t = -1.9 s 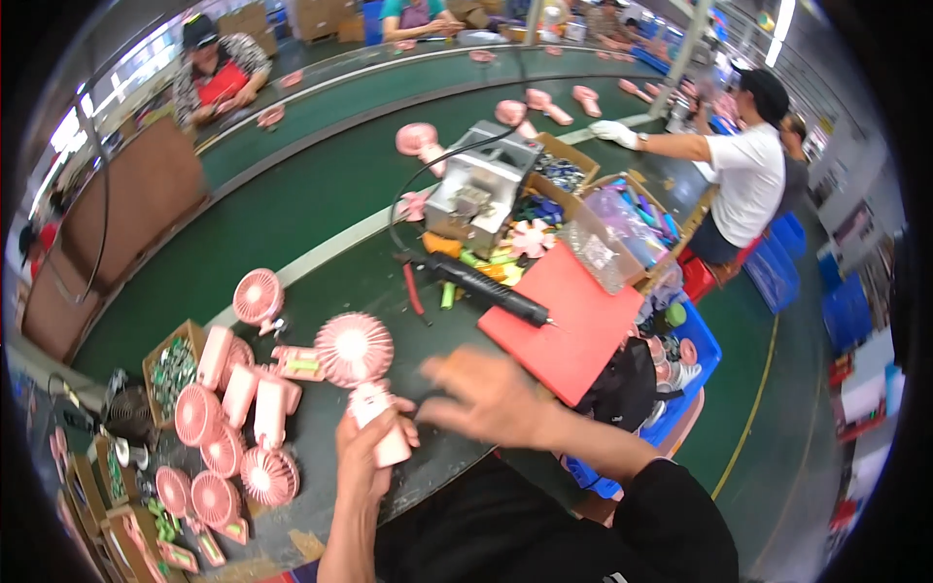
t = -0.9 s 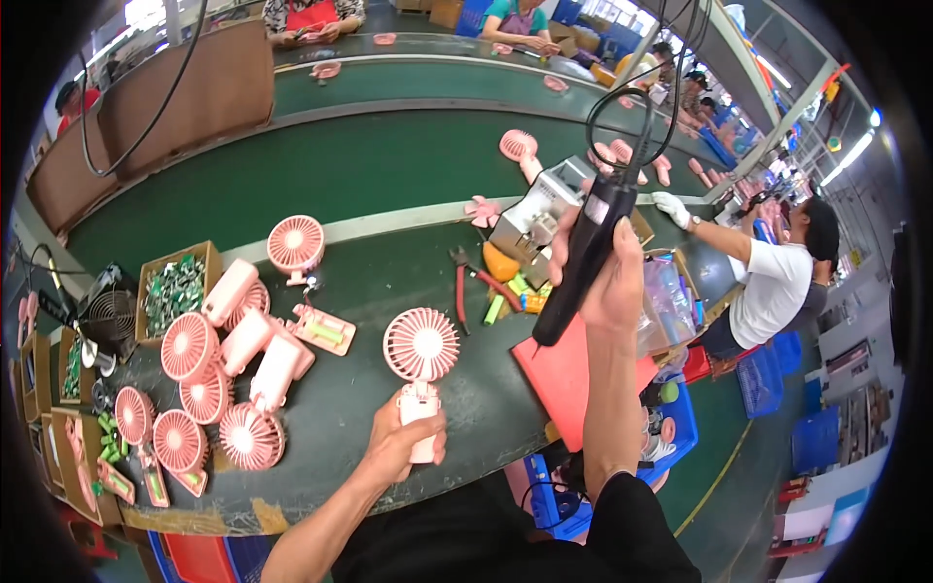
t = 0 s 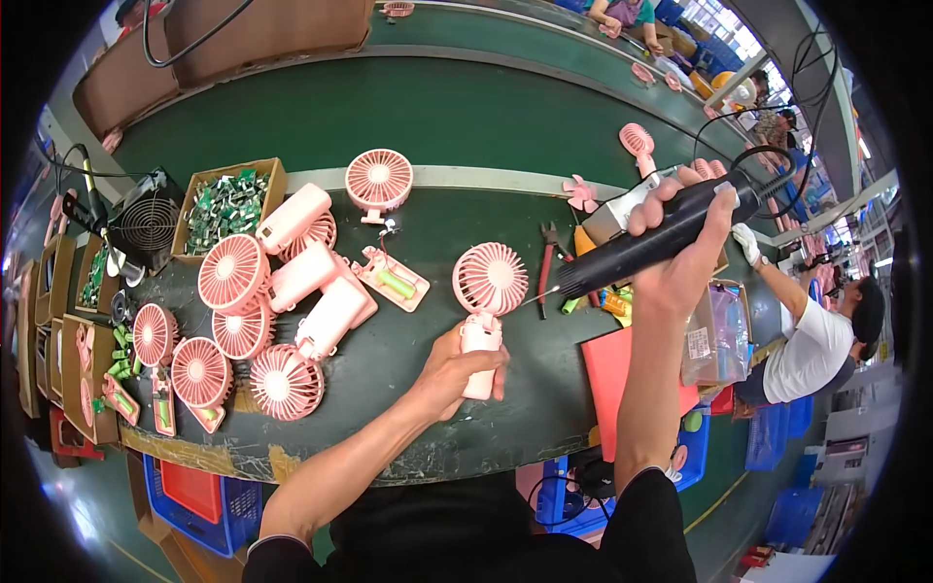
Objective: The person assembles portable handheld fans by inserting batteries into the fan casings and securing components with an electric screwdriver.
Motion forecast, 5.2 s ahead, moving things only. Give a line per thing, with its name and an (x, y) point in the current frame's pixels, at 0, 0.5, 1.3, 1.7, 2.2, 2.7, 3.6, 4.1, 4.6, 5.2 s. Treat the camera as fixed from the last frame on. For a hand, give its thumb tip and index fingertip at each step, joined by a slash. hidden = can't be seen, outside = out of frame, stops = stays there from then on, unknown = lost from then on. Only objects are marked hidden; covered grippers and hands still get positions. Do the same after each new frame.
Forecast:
black electric screwdriver: (656, 238) (598, 273) (550, 270) (665, 243) (698, 185) (645, 268) (578, 255) (649, 279) (620, 335) (620, 335)
pink handheld fan: (485, 309) (484, 312) (485, 352) (478, 312) (475, 313) (478, 310) (462, 340) (472, 302) (430, 299) (524, 299)
left hand: (504, 355)/(501, 334) (504, 358)/(503, 339) (490, 369)/(494, 349) (494, 363)/(494, 337) (490, 360)/(490, 332) (496, 353)/(494, 337) (479, 360)/(480, 343) (461, 325)/(481, 323) (456, 333)/(453, 315) (471, 337)/(474, 316)
right hand: (728, 193)/(686, 171) (638, 273)/(606, 202) (475, 291)/(520, 247) (645, 199)/(632, 194) (697, 140)/(696, 155) (678, 228)/(651, 202) (514, 263)/(544, 241) (624, 240)/(619, 237) (494, 349)/(513, 319) (510, 338)/(504, 312)

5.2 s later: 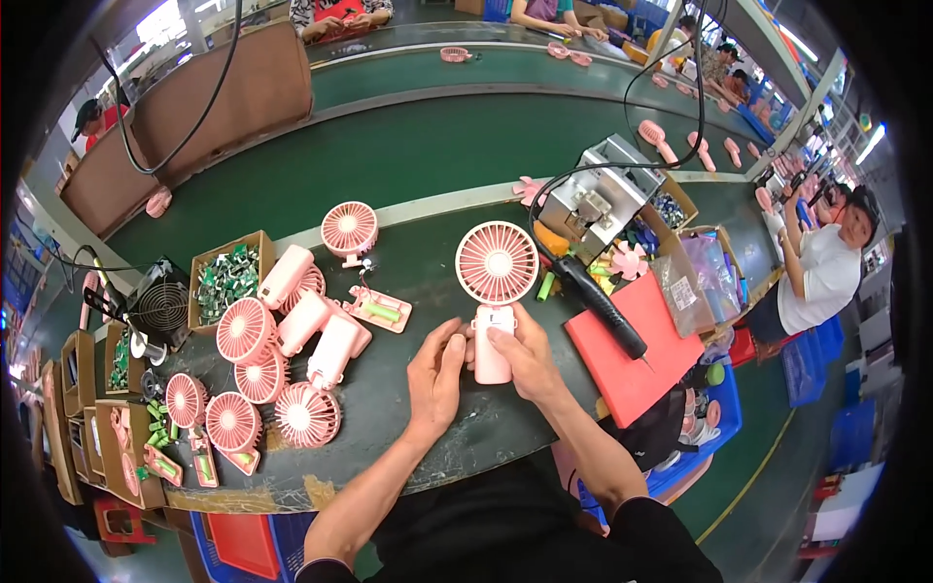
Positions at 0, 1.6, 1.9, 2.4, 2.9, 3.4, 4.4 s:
pink handheld fan: (496, 294) (459, 131) stops
pink handheld fan: (318, 386) (326, 394) (484, 263) (492, 282) (473, 301) (481, 302) (467, 317)
pink fan handle cover: hidden hidden (498, 318) (490, 331) (468, 345) (475, 347) hidden
left hand: (457, 339)/(458, 321) (488, 356)/(483, 329) (454, 326)/(472, 330) (491, 356)/(467, 320) (487, 356)/(454, 313) (495, 361)/(456, 315) (492, 360)/(487, 337)
right hand: (491, 331)/(482, 311) (371, 383)/(336, 366) (495, 301)/(482, 288) (490, 322)/(481, 304) (470, 347)/(465, 323) (472, 346)/(468, 328) (602, 289)/(602, 267)

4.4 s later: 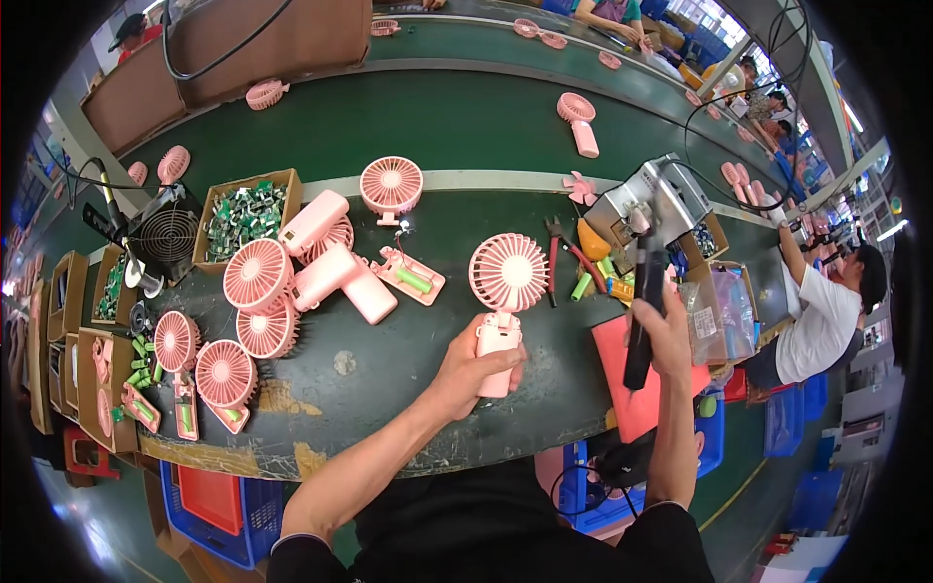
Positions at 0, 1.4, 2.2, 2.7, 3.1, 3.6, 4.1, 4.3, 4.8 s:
black electric screwdriver: (644, 313) (612, 330) (593, 319) (644, 281) (632, 302) (622, 321) stops
pink handheld fan: (504, 305) (498, 311) (511, 318) (512, 295) (553, 339) (504, 371) (497, 371) stops
pink fan handle cover: hidden hidden hidden hidden (527, 359) (477, 377) (473, 375) (469, 373) (387, 373)
left hand: (520, 353)/(516, 329) (519, 359)/(512, 332) (523, 363)/(520, 332) (521, 355)/(516, 326) (509, 369)/(525, 329) (472, 396)/(461, 369) (461, 400)/(456, 372) (465, 394)/(453, 367) (388, 370)/(393, 377)
right hand: (636, 303)/(638, 281) (582, 340)/(601, 285) (578, 334)/(593, 264) (656, 246)/(644, 235) (581, 359)/(582, 287) (532, 396)/(513, 339) (527, 393)/(504, 344) stops

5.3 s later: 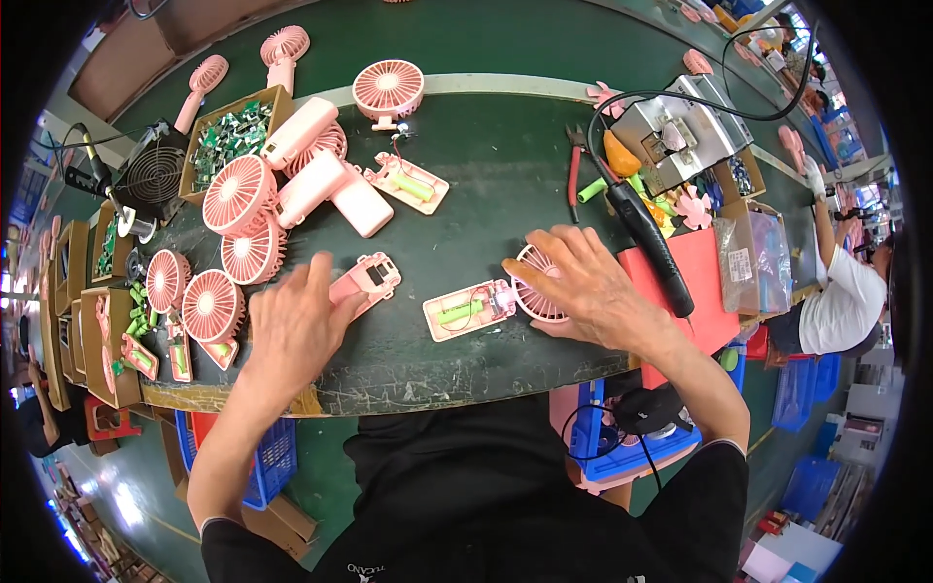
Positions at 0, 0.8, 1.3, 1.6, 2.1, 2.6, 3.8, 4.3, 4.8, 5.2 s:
pink handheld fan: (507, 296) (475, 311) (477, 320) (501, 269) (511, 270) (503, 292) (475, 281) (482, 276) (488, 266) (497, 260)
pink fan handle cover: (363, 286) (357, 290) (357, 290) (357, 290) (357, 290) (357, 290) (593, 304) (589, 305) (530, 306) (529, 306)
pink fan head with circuit board: outside outside outside outside outside (419, 86) (513, 133) stops
left hand: (363, 305)/(343, 275) (471, 314)/(476, 317) (484, 330)/(486, 337) (503, 295)/(503, 302) (506, 292)/(505, 305) (508, 320)/(510, 336) (474, 280)/(499, 285) (469, 266)/(502, 278) (474, 259)/(512, 271) (483, 266)/(511, 274)
right hand: (544, 320)/(516, 266) (516, 312)/(472, 272) (512, 316)/(467, 256) (515, 71)/(516, 40) (446, 0)/outside (516, 155)/(502, 90) (601, 322)/(611, 283) (593, 325)/(612, 303) (539, 327)/(557, 299) (526, 329)/(548, 312)

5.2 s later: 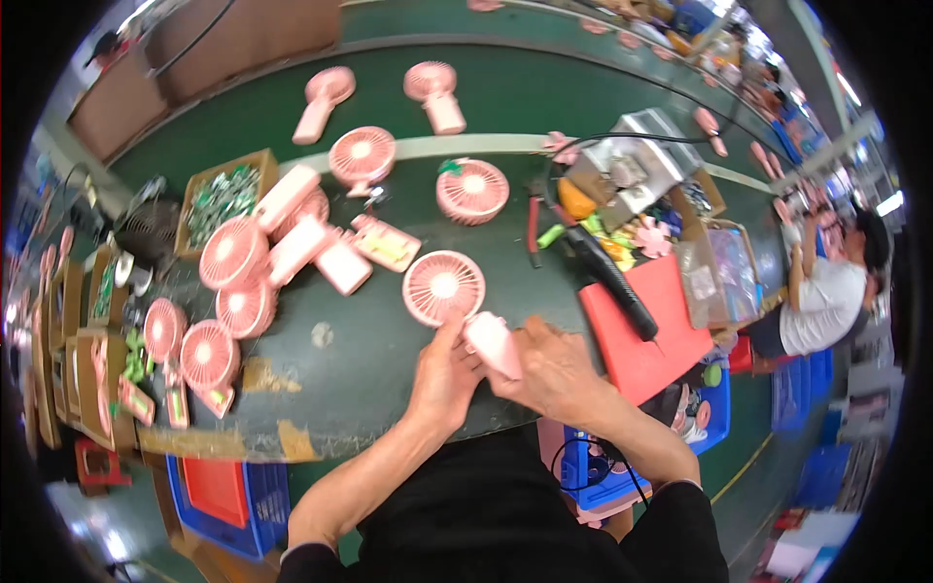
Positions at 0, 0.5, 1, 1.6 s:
pink handheld fan: (461, 309) (445, 306) (436, 308) (462, 321)
pink fan handle cover: (494, 347) (470, 336) (481, 356) (482, 376)
left hand: (448, 315)/(476, 320) (447, 311)/(454, 306) (451, 329)/(461, 312) (460, 348)/(469, 347)
right hand: (494, 368)/(513, 350) (473, 370)/(488, 344) (472, 405)/(463, 387) (456, 421)/(457, 414)

